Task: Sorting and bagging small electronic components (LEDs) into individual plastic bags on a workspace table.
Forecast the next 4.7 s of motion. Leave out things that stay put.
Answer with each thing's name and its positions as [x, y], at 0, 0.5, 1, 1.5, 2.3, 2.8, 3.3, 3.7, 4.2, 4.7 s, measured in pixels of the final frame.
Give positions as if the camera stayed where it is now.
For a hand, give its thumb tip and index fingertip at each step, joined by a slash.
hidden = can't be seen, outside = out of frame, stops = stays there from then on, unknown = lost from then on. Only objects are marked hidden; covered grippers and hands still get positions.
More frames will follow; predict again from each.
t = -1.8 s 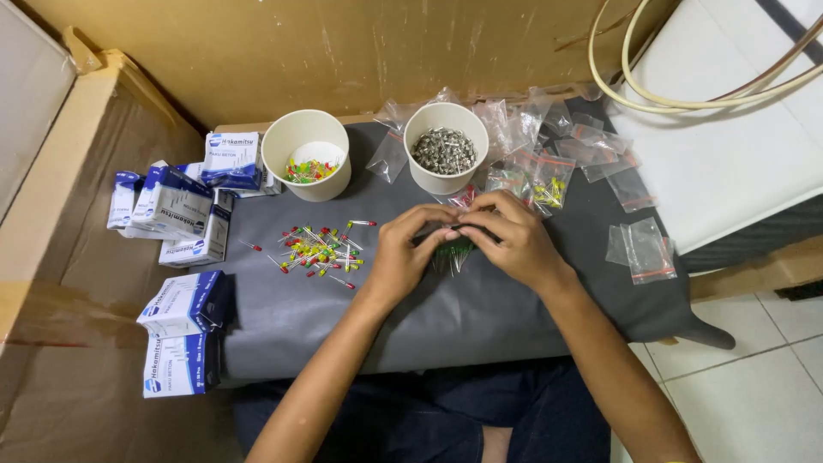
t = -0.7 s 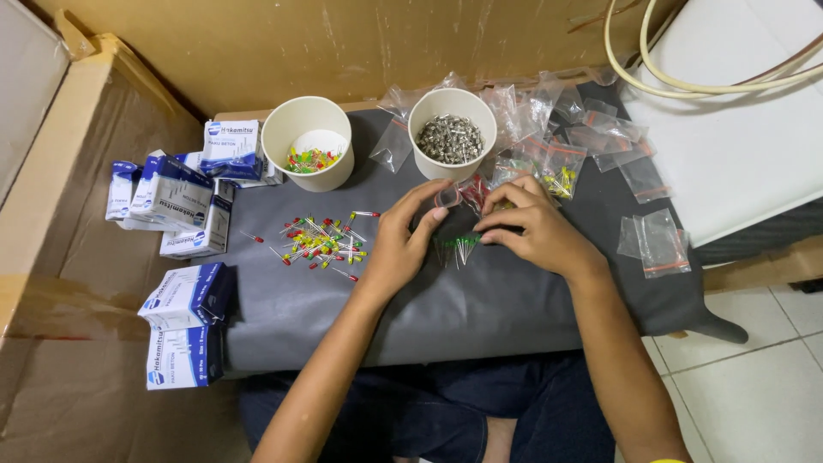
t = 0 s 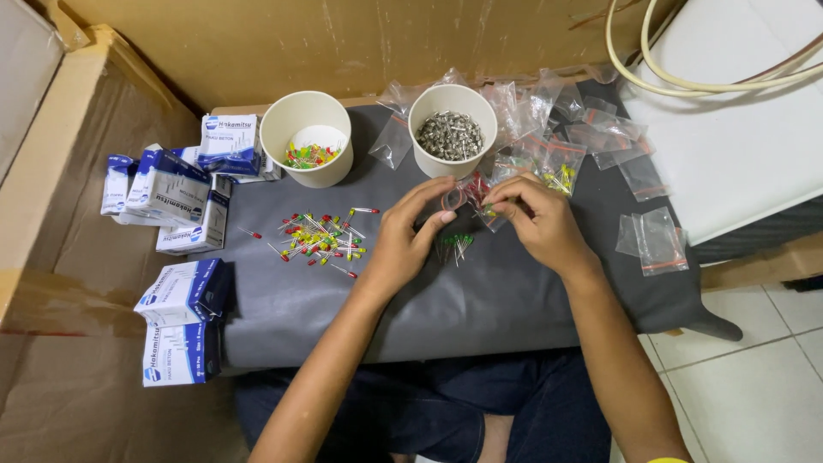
small clear zip bag: [451, 201] [463, 210] [450, 199] [428, 190] [443, 194] [462, 210] [461, 209] [418, 183] [425, 189] [431, 185]
green LED: [489, 212] [477, 205] [456, 199] hidden hidden hidden hidden hidden hidden hidden
green LED: hidden hidden hidden [466, 241] [476, 219] [477, 204] [469, 204] hidden hidden hidden
green LED: hidden hidden hidden hidden hidden hidden hidden hidden [465, 239] [482, 209]
left hand: [452, 212]/[455, 184] [465, 223]/[466, 193] [450, 209]/[452, 183] [420, 190]/[433, 168] [446, 205]/[444, 178] [467, 225]/[464, 195] [464, 223]/[463, 194] [407, 189]/[418, 165] [400, 185]/[422, 161] [429, 196]/[427, 172]
right hand: [489, 203]/[491, 204] [486, 201]/[485, 201] [482, 207]/[484, 194] [470, 244]/[471, 237] [481, 211]/[481, 213] [492, 197]/[489, 197] [487, 204]/[487, 194] [467, 238]/[466, 234] [471, 236]/[473, 232] [489, 201]/[488, 204]

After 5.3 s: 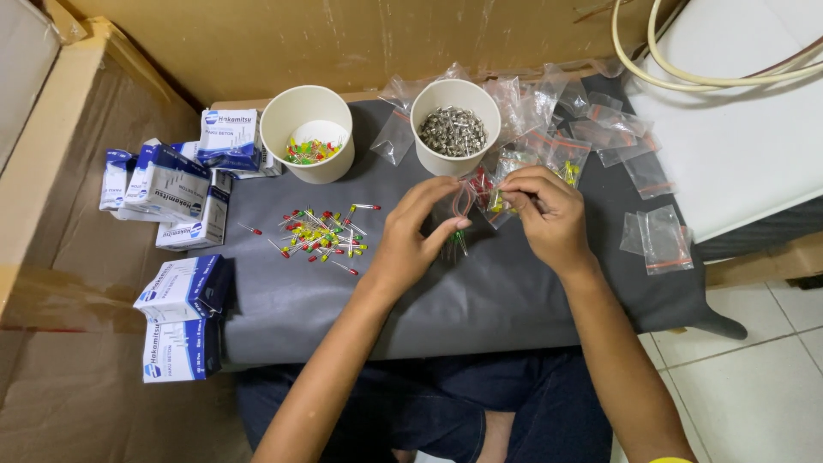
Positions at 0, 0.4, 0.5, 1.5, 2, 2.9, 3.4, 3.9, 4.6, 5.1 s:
small clear zip bag: [462, 203] [466, 209] [466, 209] [431, 188] [420, 186] [467, 209] [470, 213] [431, 194] [414, 179] [428, 184]
green LED: [492, 193] [483, 204] [482, 206] hidden hidden hidden hidden hidden hidden hidden
green LED: hidden hidden hidden hidden [461, 239] [486, 204] [480, 206] hidden hidden hidden
left hand: [470, 220]/[461, 185] [474, 226]/[467, 195] [474, 225]/[467, 196] [420, 187]/[433, 170] [408, 181]/[417, 160] [473, 226]/[470, 197] [475, 228]/[473, 202] [414, 181]/[431, 166] [412, 180]/[412, 161] [434, 194]/[428, 172]
right hand: [503, 186]/[502, 188] [490, 198]/[487, 191] [489, 200]/[486, 188] [469, 234]/[459, 229] [470, 235]/[467, 232] [498, 191]/[495, 194] [484, 201]/[488, 192] [472, 212]/[465, 200] [477, 233]/[464, 239] [483, 231]/[480, 225]

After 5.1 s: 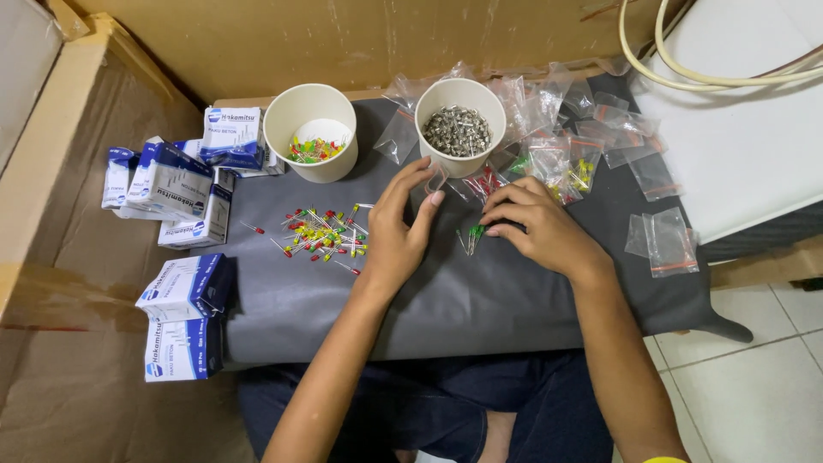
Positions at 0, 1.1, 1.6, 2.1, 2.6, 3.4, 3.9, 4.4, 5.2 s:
small clear zip bag: [433, 184] [472, 212] [455, 196] [442, 201] [439, 185] [462, 202] [471, 212] [444, 187] [435, 181]
green LED: [478, 231] [487, 204] [463, 194] hidden hidden hidden hidden hidden hidden
green LED: hidden hidden hidden hidden [463, 233] [492, 204] [480, 206] hidden hidden
left hand: [439, 194]/[434, 171] [477, 229]/[473, 201] [456, 205]/[460, 185] [426, 188]/[446, 177] [434, 192]/[439, 174] [471, 219]/[461, 180] [478, 229]/[475, 193] [442, 194]/[450, 175] [430, 191]/[437, 166]
right hand: [487, 231]/[484, 225] [494, 198]/[494, 198] [491, 201]/[487, 199] [483, 221]/[476, 214] [459, 244]/[458, 229] [495, 200]/[506, 194] [486, 203]/[482, 197] [486, 208]/[480, 192] [482, 228]/[481, 227]

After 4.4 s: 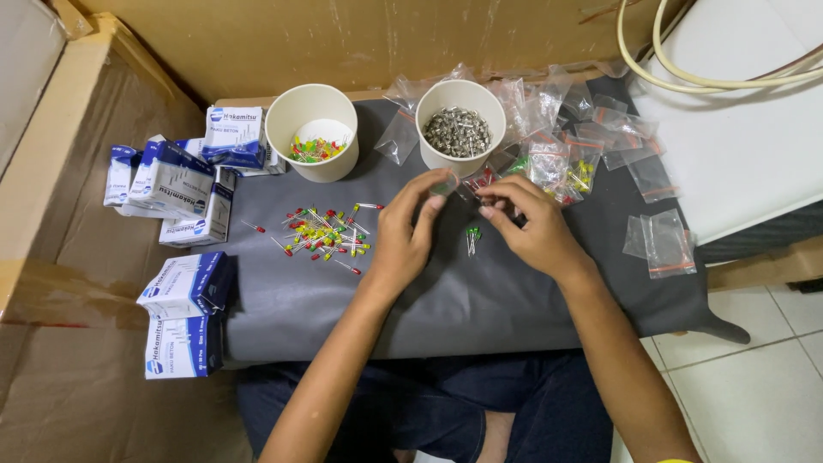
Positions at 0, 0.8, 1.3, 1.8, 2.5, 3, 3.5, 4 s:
small clear zip bag: [444, 188] [434, 181] [457, 202] [471, 212] [436, 184] [439, 185] [452, 191] [466, 204]
green LED: hidden [474, 233] [488, 208] [486, 203] hidden hidden hidden hidden
green LED: hidden hidden hidden hidden hidden [471, 232] [480, 211] [490, 201]
left hand: [441, 195]/[449, 176] [430, 192]/[437, 167] [466, 216]/[459, 186] [478, 228]/[472, 197] [433, 192]/[441, 175] [438, 194]/[444, 173] [453, 202]/[455, 180] [470, 217]/[468, 193]
right hand: [485, 209]/[479, 193] [481, 229]/[480, 228] [497, 198]/[498, 197] [491, 198]/[490, 200] [480, 232]/[476, 225] [479, 231]/[476, 227] [489, 202]/[484, 203] [499, 194]/[499, 193]

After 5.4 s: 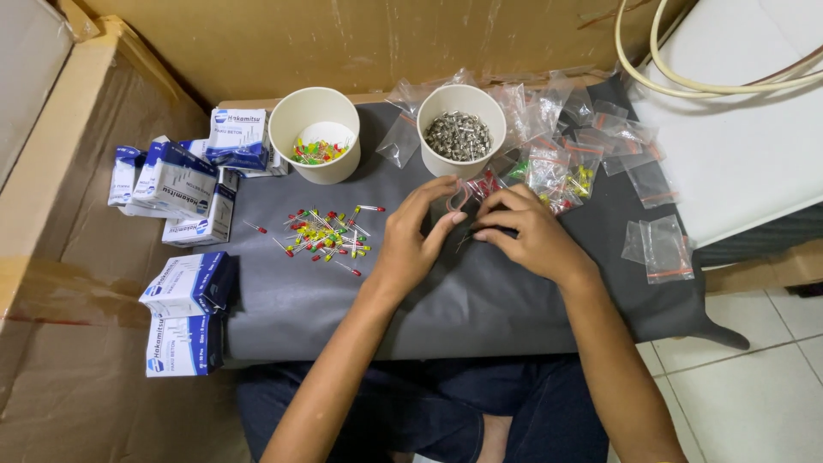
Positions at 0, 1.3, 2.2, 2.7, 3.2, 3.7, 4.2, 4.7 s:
small clear zip bag: [457, 201] [465, 200] [475, 211] [476, 211] [437, 182] [439, 182] [468, 204] [474, 209]
green LED: [471, 233] [494, 199] [486, 204] [481, 209] hidden hidden hidden hidden
green LED: hidden hidden hidden hidden [455, 230] [470, 212] [489, 196] [483, 203]
left hand: [464, 214]/[456, 191] [472, 216]/[464, 190] [480, 225]/[475, 200] [481, 224]/[477, 202] [428, 185]/[436, 172] [435, 190]/[440, 173] [474, 218]/[469, 194] [479, 225]/[473, 199]
right hand: [479, 233]/[477, 224] [503, 193]/[499, 193] [488, 202]/[487, 198] [486, 203]/[484, 201] [468, 226]/[459, 215] [482, 206]/[478, 208] [508, 187]/[504, 190] [490, 199]/[490, 201]

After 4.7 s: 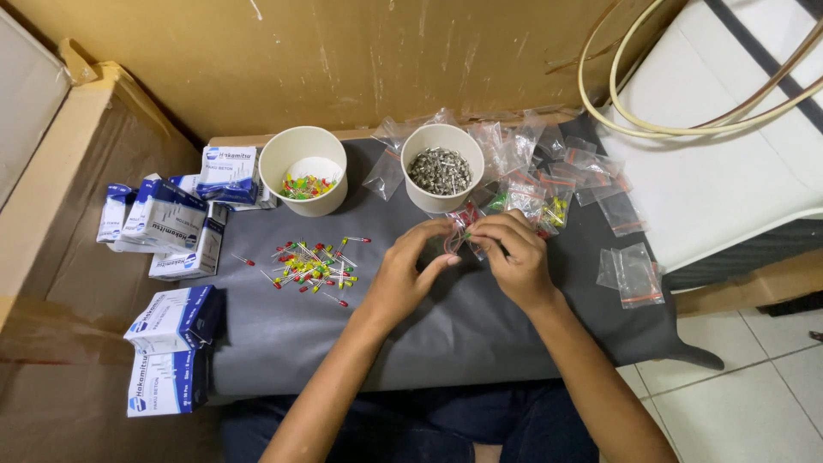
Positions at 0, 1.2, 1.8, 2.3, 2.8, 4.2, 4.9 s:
small clear zip bag: [454, 242] [456, 241] [452, 244] [453, 241] [449, 242] [494, 230] [536, 216]
left hand: [459, 257]/[453, 232] [444, 243]/[459, 232] [443, 243]/[450, 245] [446, 243]/[451, 233] [446, 248]/[444, 220] [483, 243]/[478, 217] [520, 236]/[521, 215]
right hand: [469, 233]/[469, 234] [463, 239]/[467, 232] [457, 242]/[460, 241] [457, 242]/[460, 242] [454, 243]/[454, 246] [511, 213]/[509, 208] [546, 211]/[555, 206]

